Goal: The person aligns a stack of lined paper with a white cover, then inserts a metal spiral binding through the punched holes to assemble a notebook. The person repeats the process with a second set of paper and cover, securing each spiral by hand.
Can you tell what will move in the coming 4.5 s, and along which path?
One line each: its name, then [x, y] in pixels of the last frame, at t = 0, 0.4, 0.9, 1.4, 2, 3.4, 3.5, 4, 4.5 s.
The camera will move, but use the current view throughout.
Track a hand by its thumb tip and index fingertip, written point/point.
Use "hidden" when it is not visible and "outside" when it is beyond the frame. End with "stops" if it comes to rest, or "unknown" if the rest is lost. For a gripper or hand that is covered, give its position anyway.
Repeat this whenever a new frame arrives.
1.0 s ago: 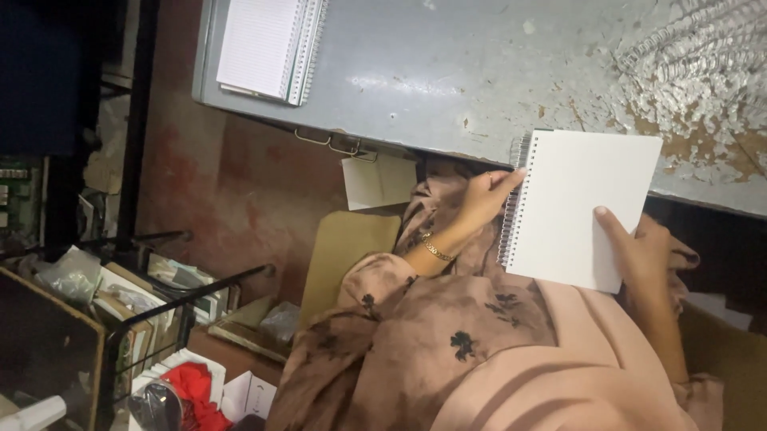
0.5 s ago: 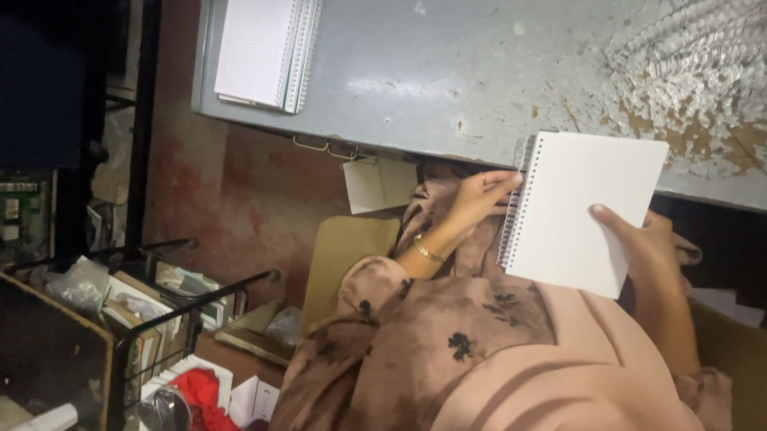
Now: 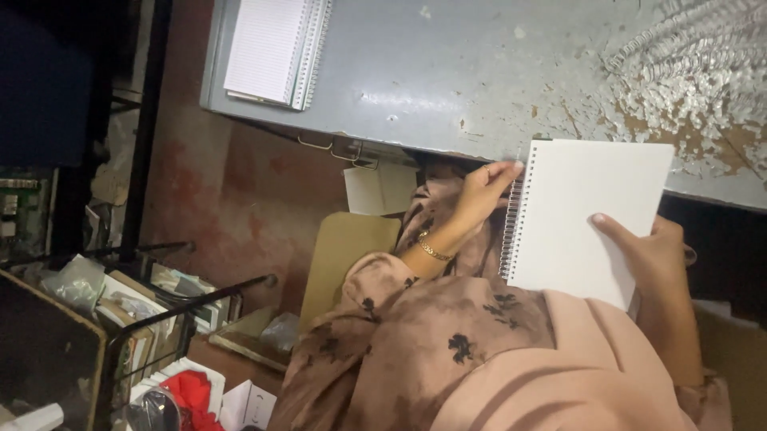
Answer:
white spiral-bound notebook: [584, 221] [592, 239] [600, 256] [601, 261] [595, 259] [569, 198] [570, 197] [533, 166] [476, 143]
left hand: [519, 170]/[522, 165] [519, 183]/[522, 181] [524, 208]/[531, 209] [535, 217]/[535, 206] [526, 194]/[531, 183] [488, 145]/[519, 145] [479, 143]/[514, 159] [475, 173]/[471, 140] [234, 97]/[213, 93]
right hand: [597, 220]/[611, 214] [603, 243]/[620, 236] [609, 263]/[627, 247] [625, 260]/[650, 237] [617, 247]/[632, 242] [585, 263]/[573, 233] [572, 282]/[551, 257] [568, 203]/[560, 171] [498, 188]/[502, 147]

